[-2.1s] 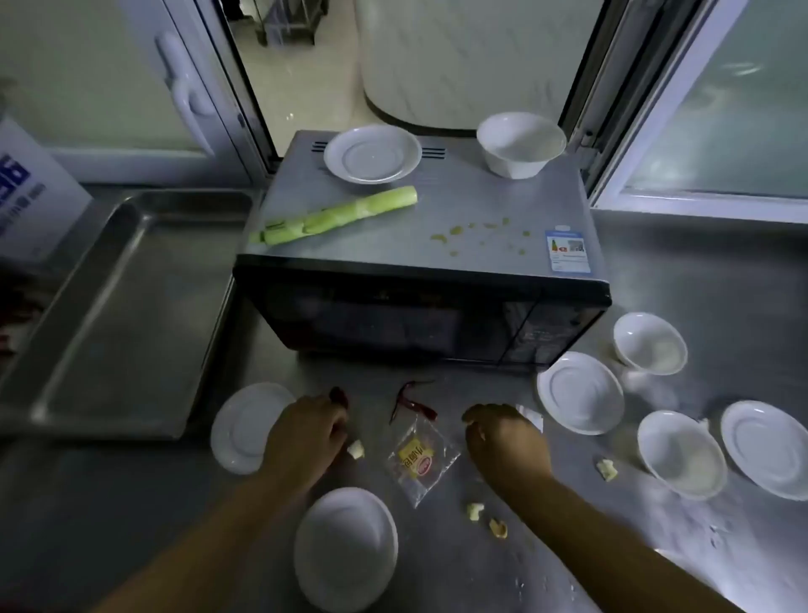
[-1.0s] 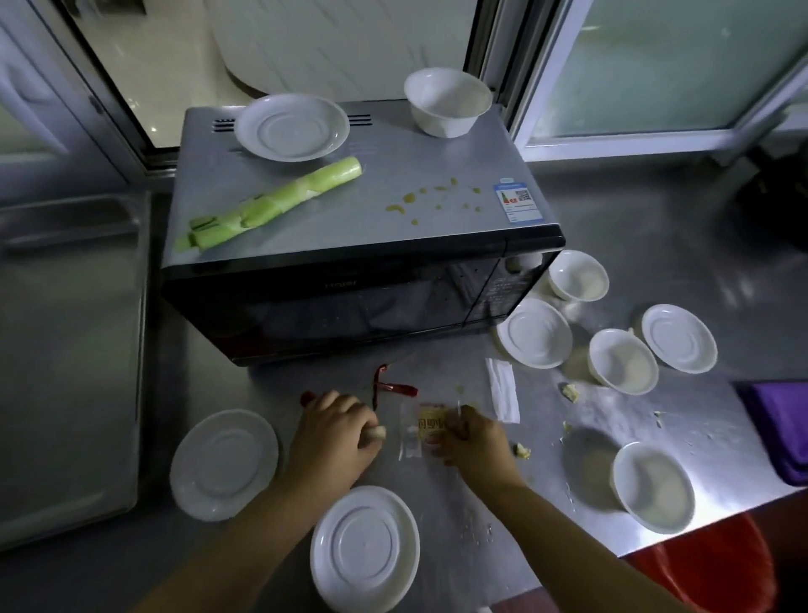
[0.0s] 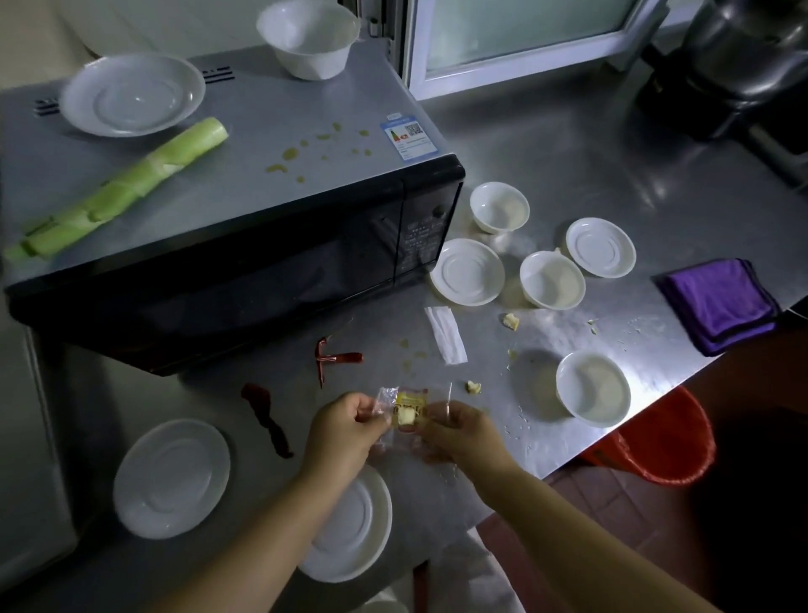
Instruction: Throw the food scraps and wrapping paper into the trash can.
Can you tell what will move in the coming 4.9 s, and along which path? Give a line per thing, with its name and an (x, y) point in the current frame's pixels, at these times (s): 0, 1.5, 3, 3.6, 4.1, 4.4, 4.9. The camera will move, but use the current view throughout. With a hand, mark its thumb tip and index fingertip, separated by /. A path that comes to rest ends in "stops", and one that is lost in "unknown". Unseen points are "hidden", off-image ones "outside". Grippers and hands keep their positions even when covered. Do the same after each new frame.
clear plastic wrapper with yellow label: (410, 412) (387, 398) (372, 416) (416, 405) (455, 376) (461, 371) (469, 362)
pale food scrap: (405, 415) (375, 401) (359, 416) hidden hidden hidden hidden
pale food scrap: (510, 321) (510, 321) (510, 321) (510, 321) (495, 332) (484, 340) (463, 355)
left hand: (385, 416)/(384, 414) (353, 408)/(358, 400) (339, 422)/(342, 412) (396, 404)/(400, 404) (420, 384)/(427, 380) (427, 379)/(434, 379) (453, 360)/(457, 360)
right hand: (417, 425)/(417, 419) (469, 401)/(467, 391) (429, 423)/(432, 411) (422, 402)/(427, 388) (524, 351)/(518, 333) (523, 362)/(519, 338) (472, 351)/(470, 346)

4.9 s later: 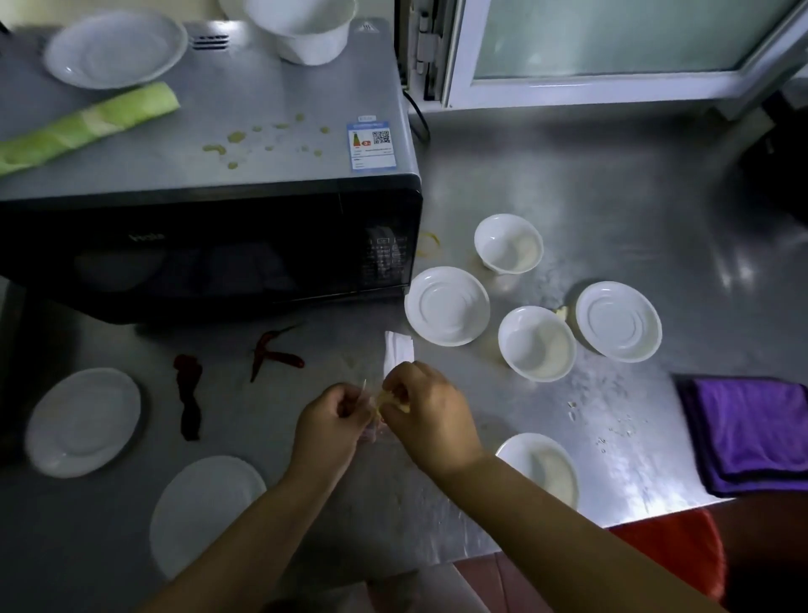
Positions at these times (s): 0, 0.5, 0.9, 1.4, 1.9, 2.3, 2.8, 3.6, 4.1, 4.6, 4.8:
clear plastic wrapper with yellow label: (375, 412) (401, 410) (439, 376) (464, 365) (461, 362) (456, 363) (443, 372) (393, 377) (327, 397) (394, 384) (459, 396)
small pale food scrap: (562, 312) (562, 312) (562, 312) (563, 311) (555, 309) (555, 276) hidden hidden hidden hidden hidden
white paper wrapper: (398, 351) (398, 351) (398, 351) (398, 351) (398, 351) (398, 351) (398, 351) (398, 351) (396, 384) (446, 365) (500, 384)
left hand: (370, 401)/(373, 403) (366, 411)/(372, 410) (424, 370)/(434, 366) (478, 343)/(483, 341) (473, 345)/(480, 339) (457, 345)/(462, 342) (440, 358)/(448, 357) (371, 379)/(373, 370) (280, 411)/(282, 404) (349, 385)/(349, 385) (440, 398)/(444, 395)
right hand: (388, 400)/(389, 393) (437, 381)/(436, 368) (583, 330)/(578, 324) (570, 329)/(570, 316) (567, 327)/(577, 313) (555, 277)/(567, 277) (472, 353)/(478, 346) (459, 332)/(456, 321) (394, 374)/(397, 367) (445, 371)/(443, 368) (519, 404)/(515, 395)

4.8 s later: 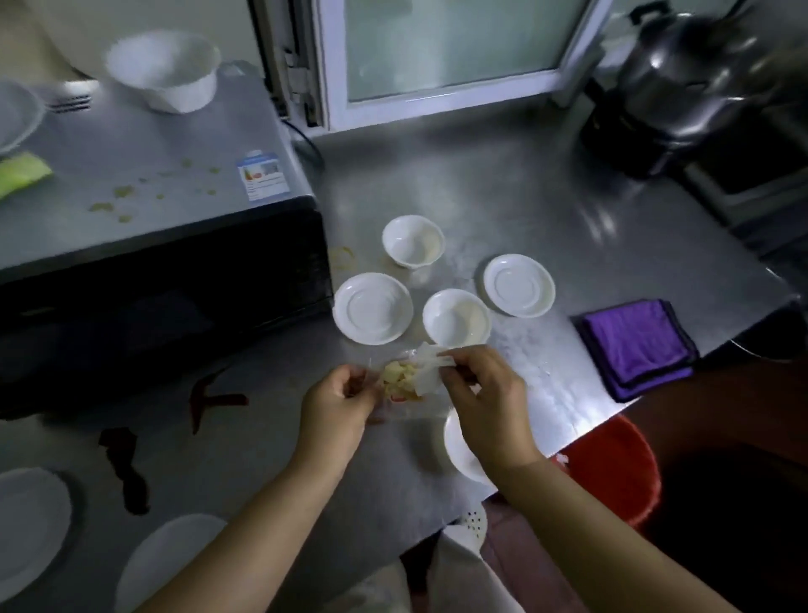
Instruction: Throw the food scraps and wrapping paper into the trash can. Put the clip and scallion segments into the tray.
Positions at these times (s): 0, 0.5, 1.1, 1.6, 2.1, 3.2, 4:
clear plastic wrapper with yellow label: (404, 384) (588, 434) (670, 489) (586, 485) (570, 466) (570, 466) hidden
white paper wrapper: (432, 360) (649, 448) (716, 504) (604, 495) (580, 477) (580, 477) hidden
left hand: (379, 385)/(381, 380) (631, 431)/(641, 425) (741, 480)/(754, 476) (622, 469)/(628, 467) (619, 464)/(627, 463) (655, 448)/(678, 453) (254, 589)/(265, 592)
right hand: (445, 368)/(440, 362) (703, 462)/(714, 455) (801, 516)/outside (653, 492)/(661, 488) (665, 495)/(658, 486) (750, 428)/(738, 427) (395, 460)/(388, 456)

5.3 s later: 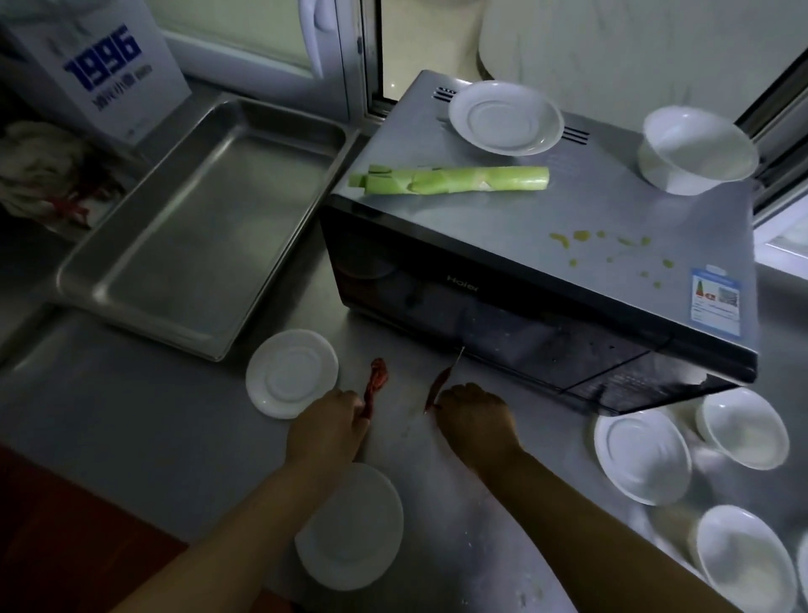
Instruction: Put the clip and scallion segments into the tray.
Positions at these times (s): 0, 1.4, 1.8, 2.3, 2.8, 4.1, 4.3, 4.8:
thin red clip: (439, 386) (275, 325) (86, 241) (78, 176) hidden hidden hidden hidden
dark red twisted strip: (374, 386) (204, 295) outside outside (8, 146) hidden hidden hidden
green scallion segment: (452, 179) (452, 179) hidden hidden hidden (414, 159) (387, 141) (60, 108)
left hand: (365, 410)/(362, 401) (210, 332)/(203, 331) outside outside (11, 169)/(23, 165) (398, 175)/(397, 160) (370, 162)/(369, 147) (71, 153)/(76, 144)
right hand: (451, 442)/(448, 425) (265, 317)/(252, 314) (63, 223)/(56, 222) (47, 151)/(73, 157) (104, 164)/(104, 167) (430, 232)/(431, 216) (420, 225)/(419, 208) (209, 188)/(212, 177)

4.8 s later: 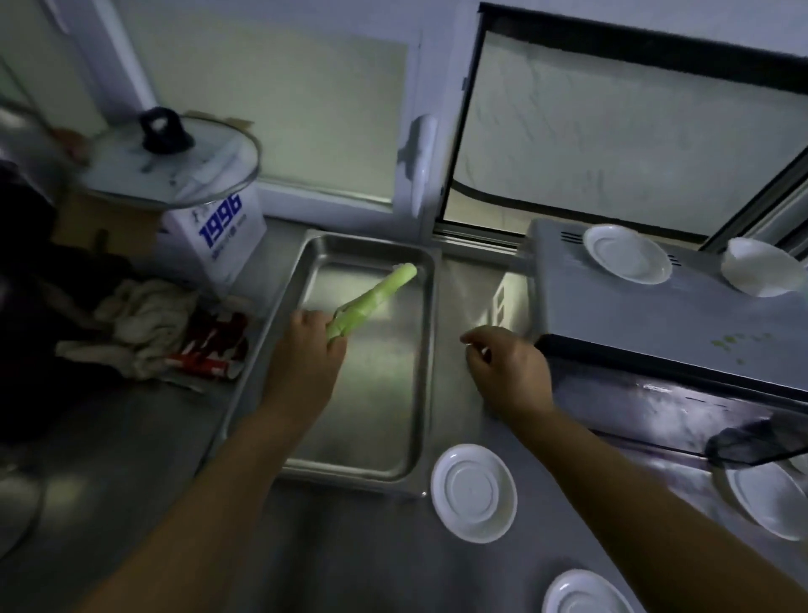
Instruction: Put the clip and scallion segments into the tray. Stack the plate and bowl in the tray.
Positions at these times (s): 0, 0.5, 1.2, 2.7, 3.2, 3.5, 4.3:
green scallion segment: (364, 306) (174, 344) (201, 338) (221, 352) stops
small white plate: (473, 493) (473, 493) (473, 493) (518, 507) outside outside (388, 403)
small white plate: (587, 604) (587, 604) (587, 604) (587, 604) (587, 604) outside (386, 407)
left hand: (335, 334)/(327, 324) (157, 366)/(145, 360) (204, 364)/(182, 355) (489, 510)/(485, 471) (570, 603)/(565, 581) outside/(566, 603) (343, 409)/(342, 401)
right hand: (472, 349)/(463, 338) (328, 362)/(321, 358) (352, 382)/(347, 379) (571, 510)/(563, 503) outside outside (504, 481)/(506, 467)

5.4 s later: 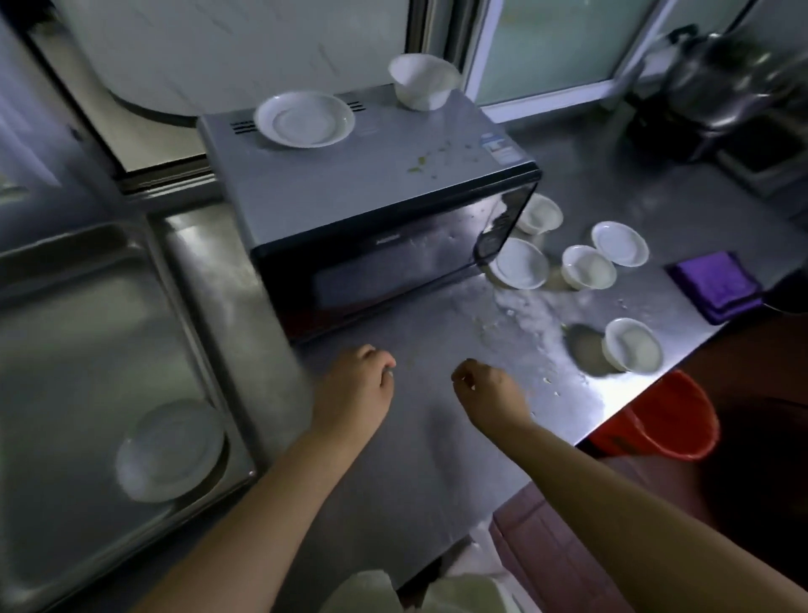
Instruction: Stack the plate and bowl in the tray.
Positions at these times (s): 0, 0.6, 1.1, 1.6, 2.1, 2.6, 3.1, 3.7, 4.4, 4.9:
small white bowl: (633, 345) (633, 345) (634, 342) (627, 270) (589, 266) (586, 235) (538, 208) (547, 210) (541, 112) (380, 113)
small white bowl: (588, 268) (588, 268) (588, 268) (588, 268) (588, 268) (586, 239) (538, 212) (546, 214) (545, 115) (387, 114)
small white bowl: (539, 214) (539, 214) (539, 214) (539, 214) (539, 214) (539, 214) (539, 214) (551, 215) (548, 119) (385, 122)
left hand: (383, 377)/(390, 371) (563, 330)/(563, 329) (572, 318)/(571, 318) (566, 296)/(567, 296) (591, 261)/(579, 255) (588, 234)/(584, 232) (562, 232)/(551, 220) (567, 226)/(559, 218) (544, 118)/(535, 107) (374, 122)/(361, 107)
right hand: (461, 375)/(454, 375) (668, 338)/(662, 322) (665, 330)/(658, 333) (657, 265)/(659, 269) (616, 250)/(614, 246) (604, 220)/(603, 222) (560, 190)/(560, 191) (574, 202)/(570, 200) (572, 97)/(576, 91) (461, 55)/(469, 55)

